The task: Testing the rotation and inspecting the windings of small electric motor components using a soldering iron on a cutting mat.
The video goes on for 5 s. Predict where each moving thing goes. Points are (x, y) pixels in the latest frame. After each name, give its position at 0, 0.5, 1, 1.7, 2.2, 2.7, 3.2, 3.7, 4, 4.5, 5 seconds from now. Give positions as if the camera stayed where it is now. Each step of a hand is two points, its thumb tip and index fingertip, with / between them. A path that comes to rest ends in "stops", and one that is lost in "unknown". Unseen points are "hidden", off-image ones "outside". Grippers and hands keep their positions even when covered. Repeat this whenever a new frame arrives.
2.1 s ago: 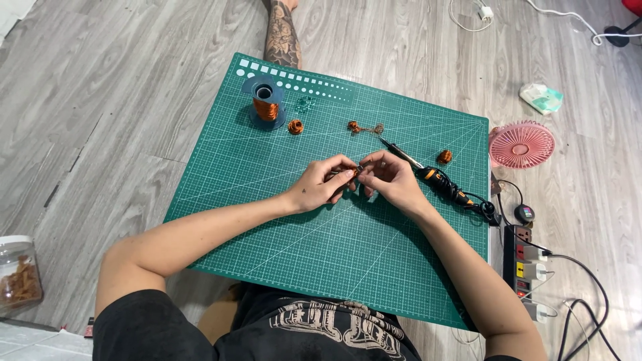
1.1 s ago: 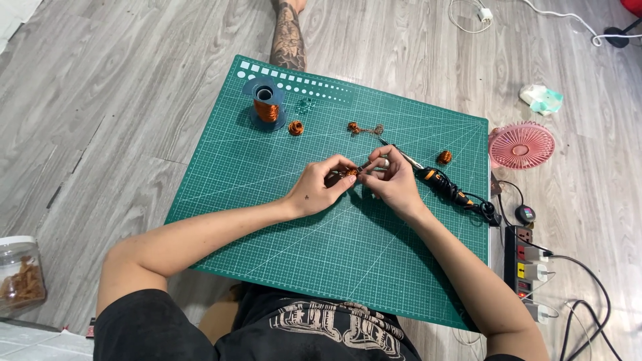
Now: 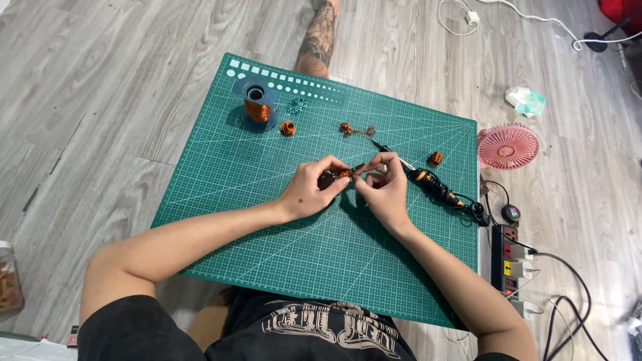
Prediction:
copper-wound motor armature: (338, 175) (340, 191) (339, 186) (338, 177) (337, 178) (339, 182) (337, 180) (339, 193) (342, 197) (343, 201) (344, 192)
left hand: (344, 179)/(346, 172) (350, 192)/(354, 187) (347, 192)/(348, 183) (345, 181)/(344, 172) (342, 176)/(347, 175) (346, 180)/(349, 180) (349, 182)/(346, 183) (350, 196)/(345, 187) (348, 200)/(346, 187) (348, 209)/(345, 191) (350, 205)/(347, 180)
right hand: (356, 179)/(372, 164) (350, 186)/(363, 164) (352, 186)/(361, 166) (354, 183)/(368, 160) (353, 184)/(364, 168) (353, 182)/(353, 178) (356, 183)/(350, 180) (354, 194)/(354, 192) (356, 198)/(356, 198) (381, 164)/(374, 165) (384, 159)/(375, 151)

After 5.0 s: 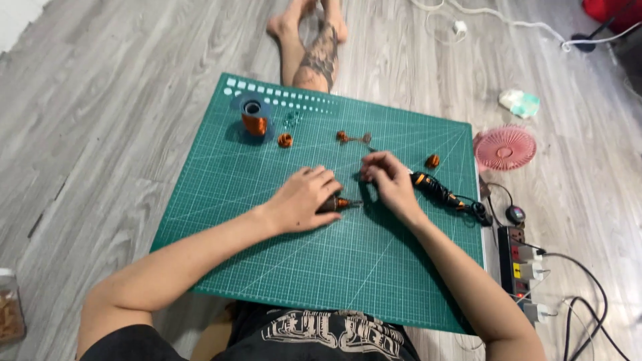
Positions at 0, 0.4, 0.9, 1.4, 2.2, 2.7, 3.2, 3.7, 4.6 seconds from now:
copper-wound motor armature: (334, 204) (331, 180) (327, 175) (327, 175) (334, 187) (335, 186) (331, 186) (336, 190) (334, 184)
left hand: (341, 216)/(337, 191) (337, 188)/(332, 175) (334, 181)/(329, 170) (333, 181)/(329, 170) (339, 192)/(342, 172) (340, 191)/(344, 179) (339, 190)/(339, 177) (341, 194)/(343, 181) (340, 190)/(344, 172)
right hand: (372, 168)/(363, 161) (359, 184)/(353, 154) (353, 183)/(356, 152) (355, 179)/(356, 159) (338, 196)/(340, 178) (338, 197)/(341, 175) (344, 188)/(347, 172) (347, 194)/(351, 182) (352, 190)/(352, 162)

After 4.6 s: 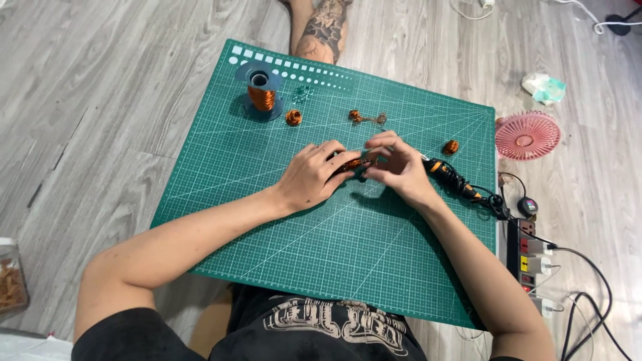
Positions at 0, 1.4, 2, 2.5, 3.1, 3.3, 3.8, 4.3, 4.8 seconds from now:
copper-wound motor armature: (347, 165) (335, 151) (336, 156) (345, 167) (324, 137) (323, 136) (332, 145) (347, 166) (346, 172)
left hand: (352, 172)/(358, 153) (342, 157)/(345, 145) (345, 160)/(348, 149) (352, 172)/(353, 159) (328, 136)/(337, 129) (328, 137)/(334, 127) (343, 150)/(346, 132) (351, 171)/(347, 169) (353, 182)/(357, 177)
right hand: (365, 172)/(367, 142) (402, 151)/(388, 162) (392, 167)/(378, 129) (382, 152)/(366, 147) (369, 165)/(349, 156) (364, 165)/(351, 150) (364, 175)/(343, 173) (372, 171)/(351, 158) (378, 179)/(353, 176)

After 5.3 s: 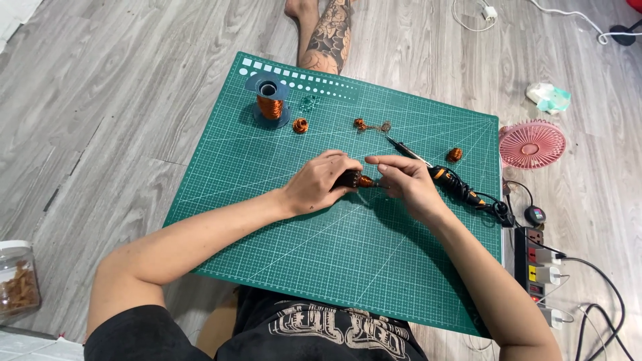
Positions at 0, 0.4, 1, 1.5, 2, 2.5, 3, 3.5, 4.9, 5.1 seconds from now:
copper-wound motor armature: (356, 180) (358, 184) (345, 164) (355, 191) (359, 185) (356, 178) (362, 190) (348, 157) (352, 166) (360, 186)
left hand: (354, 188)/(360, 168) (363, 190)/(370, 175) (358, 173)/(357, 151) (364, 194)/(367, 187) (365, 191)/(372, 178) (364, 183)/(368, 170) (365, 192)/(370, 183) (360, 169)/(362, 147) (356, 172)/(362, 158) (364, 187)/(370, 177)
right hand: (382, 168)/(370, 160) (377, 174)/(366, 170) (374, 178)/(358, 175) (376, 182)/(365, 186) (380, 167)/(381, 169) (380, 181)/(371, 182) (392, 159)/(384, 164) (379, 171)/(374, 177) (370, 186)/(366, 191) (381, 170)/(373, 172)

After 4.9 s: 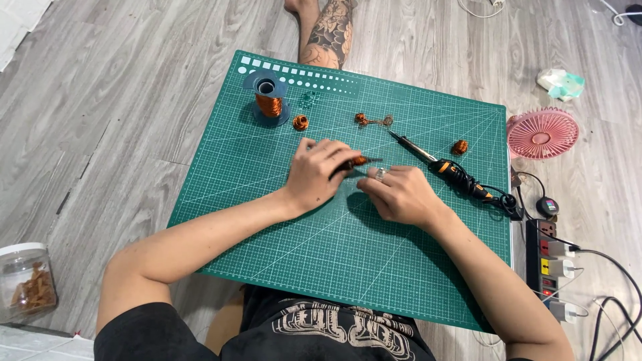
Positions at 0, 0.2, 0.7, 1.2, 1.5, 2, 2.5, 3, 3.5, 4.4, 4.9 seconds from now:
copper-wound motor armature: (350, 162) (359, 182) (351, 156) (360, 185) (361, 184) (363, 181) (362, 179) (365, 184) (351, 158) (360, 180) (344, 154)
left hand: (354, 168)/(359, 154) (363, 183)/(368, 173) (358, 165)/(359, 148) (365, 180)/(369, 174) (366, 181)/(371, 177) (365, 180)/(370, 174) (365, 180)/(371, 172) (367, 185)/(376, 178) (355, 166)/(360, 147) (366, 191)/(374, 167) (353, 164)/(348, 144)
right hand: (368, 182)/(365, 187) (378, 166)/(371, 168) (371, 172)/(363, 173) (378, 163)/(373, 165) (386, 159)/(377, 165) (406, 146)/(396, 146) (427, 135)/(412, 136) (404, 130)/(380, 140) (354, 186)/(354, 183) (402, 141)/(386, 151) (359, 185)/(355, 182)

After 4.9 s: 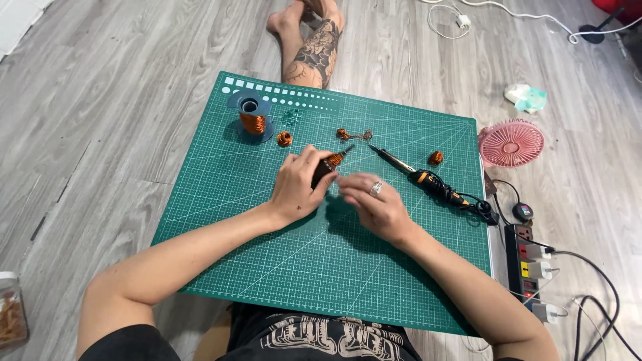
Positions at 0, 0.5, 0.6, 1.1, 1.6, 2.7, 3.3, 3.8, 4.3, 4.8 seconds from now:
copper-wound motor armature: (329, 164) (336, 186) (336, 184) (343, 184) (338, 178) (337, 171) (341, 177) (341, 184) (336, 184) (333, 177)
left hand: (338, 173)/(333, 154) (336, 191)/(344, 178) (336, 192)/(344, 174) (348, 191)/(353, 177) (348, 190)/(354, 174) (338, 172)/(349, 164) (347, 180)/(356, 172) (347, 189)/(350, 176) (345, 193)/(344, 178) (345, 186)/(345, 169)
right hand: (344, 193)/(340, 191) (350, 195)/(344, 192) (360, 183)/(352, 186) (377, 159)/(365, 156) (374, 167)/(375, 160) (355, 181)/(353, 175) (361, 173)/(358, 175) (356, 175)/(354, 178) (353, 178)/(350, 180) (349, 185)/(349, 179)

